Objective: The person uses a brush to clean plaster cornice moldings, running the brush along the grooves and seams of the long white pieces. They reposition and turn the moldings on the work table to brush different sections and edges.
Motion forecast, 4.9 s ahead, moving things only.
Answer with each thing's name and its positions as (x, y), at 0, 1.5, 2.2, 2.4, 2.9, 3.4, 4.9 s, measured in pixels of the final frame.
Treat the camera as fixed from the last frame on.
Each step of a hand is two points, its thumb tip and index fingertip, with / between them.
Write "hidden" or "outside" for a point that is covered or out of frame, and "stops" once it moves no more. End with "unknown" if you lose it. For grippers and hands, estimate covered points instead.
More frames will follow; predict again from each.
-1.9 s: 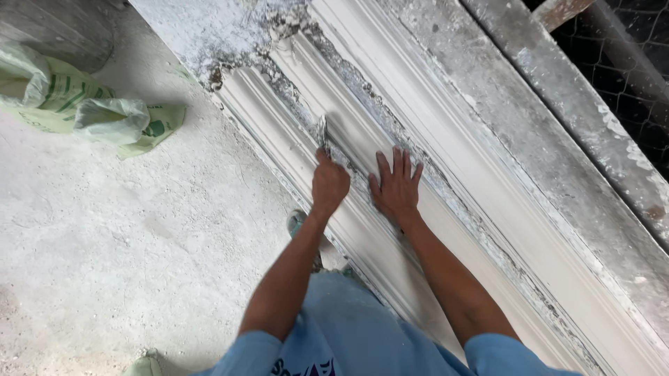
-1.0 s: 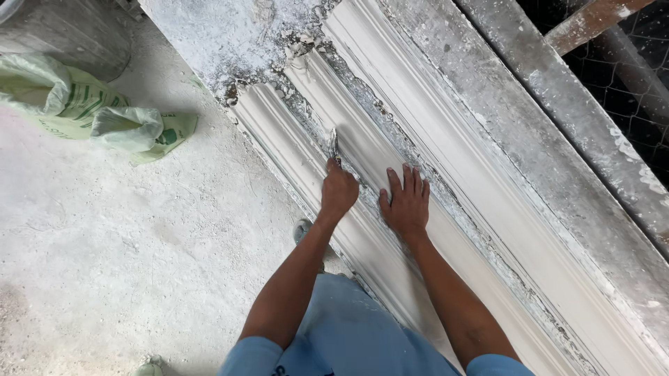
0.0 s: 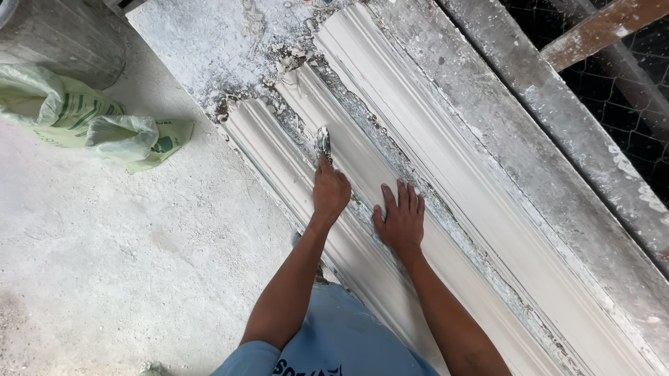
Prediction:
metal putty knife with dark purple handle: (323, 150) (313, 138) (295, 119) (303, 128) (301, 127) (295, 120) (323, 171)
left hand: (340, 171)/(320, 153) (318, 155)/(300, 132) (310, 151)/(294, 133) (310, 146)/(293, 125) (307, 142)/(288, 121) (306, 139)/(289, 118) (325, 185)/(316, 166)

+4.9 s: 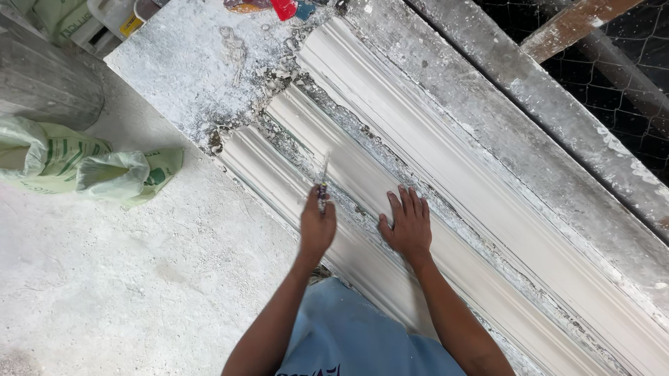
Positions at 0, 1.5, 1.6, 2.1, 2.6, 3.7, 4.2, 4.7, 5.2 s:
metal putty knife with dark purple handle: (323, 186) (293, 147) (291, 142) (306, 153) (304, 151) (322, 167) (316, 159) (329, 170) (342, 178)
left hand: (328, 200)/(316, 182) (270, 148)/(283, 149) (270, 147)/(283, 148) (278, 152)/(291, 153) (283, 154)/(294, 155) (292, 163)/(305, 164) (291, 164)/(309, 166) (305, 176)/(321, 178) (322, 186)/(337, 186)
right hand: (382, 214)/(390, 190) (387, 257)/(405, 249) (386, 256)/(403, 247) (388, 260)/(407, 251) (386, 260)/(407, 250) (384, 261)/(405, 251) (383, 260)/(404, 251) (383, 258)/(404, 248) (383, 254)/(406, 246)

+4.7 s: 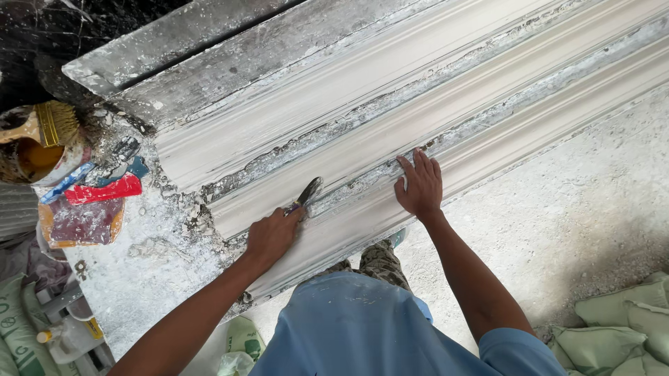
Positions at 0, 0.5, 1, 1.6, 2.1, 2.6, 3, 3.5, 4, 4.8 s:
metal putty knife with dark purple handle: (303, 197) (315, 189) (327, 183) (387, 150) (403, 143) (400, 146) (419, 137) (436, 127) (457, 115) (539, 72)
left hand: (301, 222)/(307, 208) (316, 210)/(321, 196) (328, 200)/(335, 190) (378, 175)/(383, 163) (393, 167)/(395, 157) (397, 167)/(399, 157) (416, 161)/(420, 149) (432, 149)/(434, 140) (455, 138)/(455, 125) (532, 92)/(528, 88)
right hand: (402, 176)/(400, 154) (399, 175)/(399, 152) (396, 176)/(401, 158) (505, 116)/(514, 99) (502, 110)/(510, 85) (500, 110)/(509, 83) (501, 111)/(510, 84) (502, 112)/(512, 86) (537, 106)/(548, 78) (601, 59)/(609, 32)

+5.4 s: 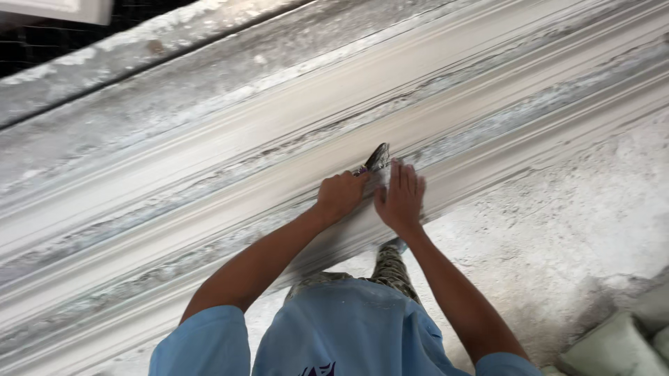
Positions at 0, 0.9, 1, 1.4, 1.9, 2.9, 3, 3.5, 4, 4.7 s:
metal putty knife with dark purple handle: (371, 164) (371, 167) (350, 175) (412, 148) (446, 132) (432, 137) (454, 128) (485, 116) (513, 106) (530, 102)
left hand: (359, 181)/(367, 173) (359, 187)/(365, 178) (341, 196)/(347, 187) (401, 169)/(408, 160) (435, 153)/(438, 145) (428, 155)/(430, 150) (447, 150)/(447, 143) (477, 137)/(479, 132) (505, 128)/(506, 123) (521, 124)/(523, 116)
right hand: (383, 179)/(402, 151) (486, 137)/(491, 111) (485, 137)/(491, 111) (486, 134)/(492, 107) (486, 132)/(492, 106) (562, 96)/(565, 71) (562, 97)/(564, 72) (569, 94)/(570, 69) (575, 88)/(581, 65) (576, 83)/(583, 63)

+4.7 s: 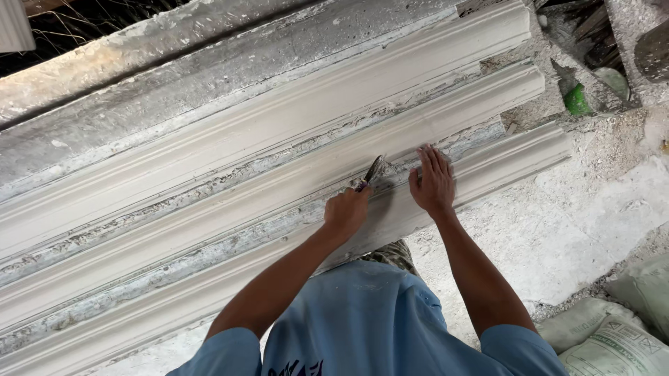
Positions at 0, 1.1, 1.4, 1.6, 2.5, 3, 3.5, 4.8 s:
metal putty knife with dark purple handle: (370, 175) (393, 166) (406, 160) (438, 145) (454, 137) (456, 134) (459, 131) (469, 127)
left hand: (357, 199)/(366, 188) (395, 185)/(399, 177) (404, 184)/(408, 174) (428, 170)/(433, 162) (440, 164)/(442, 158) (451, 156)/(454, 147) (451, 152)/(454, 148) (470, 148)/(472, 143)
right hand: (411, 161)/(419, 139) (521, 111)/(533, 91) (518, 117)/(532, 93) (518, 118)/(531, 94) (515, 120)/(534, 91) (515, 116)/(537, 86) (517, 115)/(538, 86) (519, 112)/(539, 85)

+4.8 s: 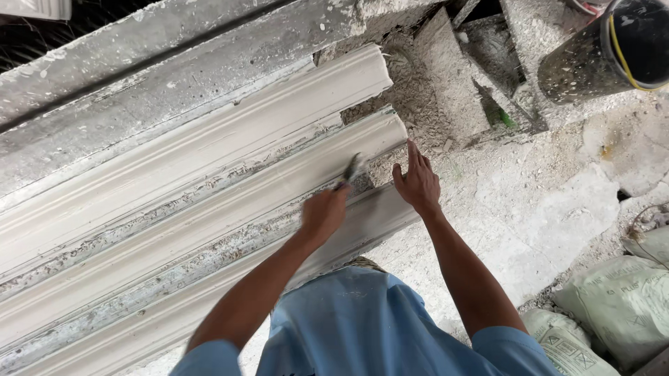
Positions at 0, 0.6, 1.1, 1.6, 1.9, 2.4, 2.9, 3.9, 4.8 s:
metal putty knife with dark purple handle: (348, 173) (382, 165) (350, 174) (235, 295) (168, 365) outside outside outside outside
left hand: (348, 196)/(355, 189) (384, 184)/(389, 176) (341, 201)/(349, 184) (241, 312)/(233, 299) outside/(170, 370) outside outside outside outside
right hand: (393, 159)/(411, 130) (393, 159)/(415, 126) (413, 160)/(418, 132) (345, 215)/(335, 211) (202, 322)/(193, 310) outside outside outside outside

